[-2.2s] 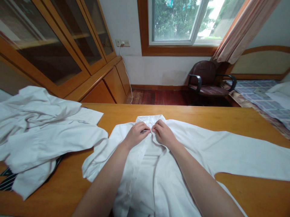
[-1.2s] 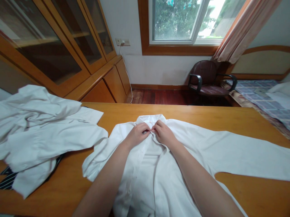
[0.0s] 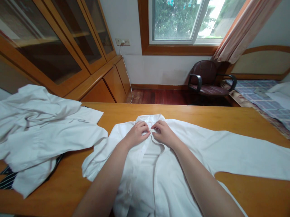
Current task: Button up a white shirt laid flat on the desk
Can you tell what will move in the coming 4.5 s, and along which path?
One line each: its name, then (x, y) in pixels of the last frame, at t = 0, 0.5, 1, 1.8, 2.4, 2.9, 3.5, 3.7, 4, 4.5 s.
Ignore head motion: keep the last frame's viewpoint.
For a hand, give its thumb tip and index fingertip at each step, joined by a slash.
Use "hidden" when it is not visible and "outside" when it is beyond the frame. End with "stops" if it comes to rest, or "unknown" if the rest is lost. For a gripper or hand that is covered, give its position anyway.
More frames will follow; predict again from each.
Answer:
left hand: (149, 133)/(148, 134) (148, 133)/(151, 128) (147, 134)/(149, 131) stops

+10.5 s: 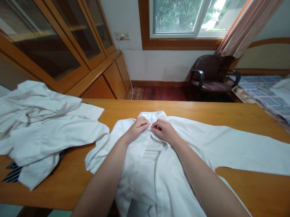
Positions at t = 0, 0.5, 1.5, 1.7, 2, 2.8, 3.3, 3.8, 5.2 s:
white button-up shirt: (157, 158) (157, 158) (157, 157) (157, 157) (157, 157) (158, 157) (160, 158) (161, 158) (161, 152)
left hand: (150, 125)/(150, 128) (149, 124)/(150, 127) (141, 116)/(137, 118) (141, 117)/(140, 120) (145, 121)/(146, 117) (144, 121)/(141, 111) unknown
right hand: (151, 130)/(152, 130) (155, 125)/(153, 124) (161, 120)/(158, 115) (162, 120)/(159, 116) (158, 122)/(157, 117) (169, 120)/(171, 113) (176, 126)/(173, 121) (173, 154)/(168, 147) (187, 139)/(182, 134)

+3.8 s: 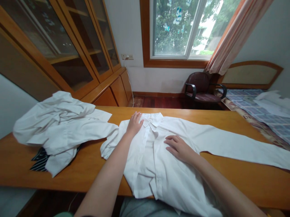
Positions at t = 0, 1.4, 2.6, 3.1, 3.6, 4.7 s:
white button-up shirt: (159, 153) (159, 148) (160, 147) (160, 148) (158, 152) (158, 153)
left hand: (142, 120)/(142, 115) (138, 138)/(140, 132) (139, 140)/(128, 127) (144, 142)/(130, 128) (123, 176)/(130, 160) (147, 136)/(150, 135)
right hand: (168, 148)/(164, 144) (179, 137)/(176, 134) (179, 136)/(176, 133) (178, 136)/(174, 132) (180, 136)/(176, 132) (160, 140)/(164, 145)

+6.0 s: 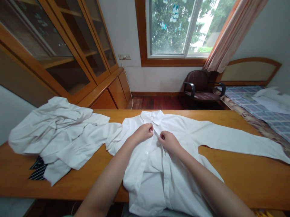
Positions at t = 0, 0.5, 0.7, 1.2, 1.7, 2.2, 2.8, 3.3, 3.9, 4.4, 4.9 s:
right hand: (161, 139)/(161, 140) (160, 140)/(158, 136) (160, 136)/(157, 137) (157, 135)/(156, 137) (157, 135)/(157, 137) (158, 133)/(157, 135) (157, 135)/(155, 137) stops

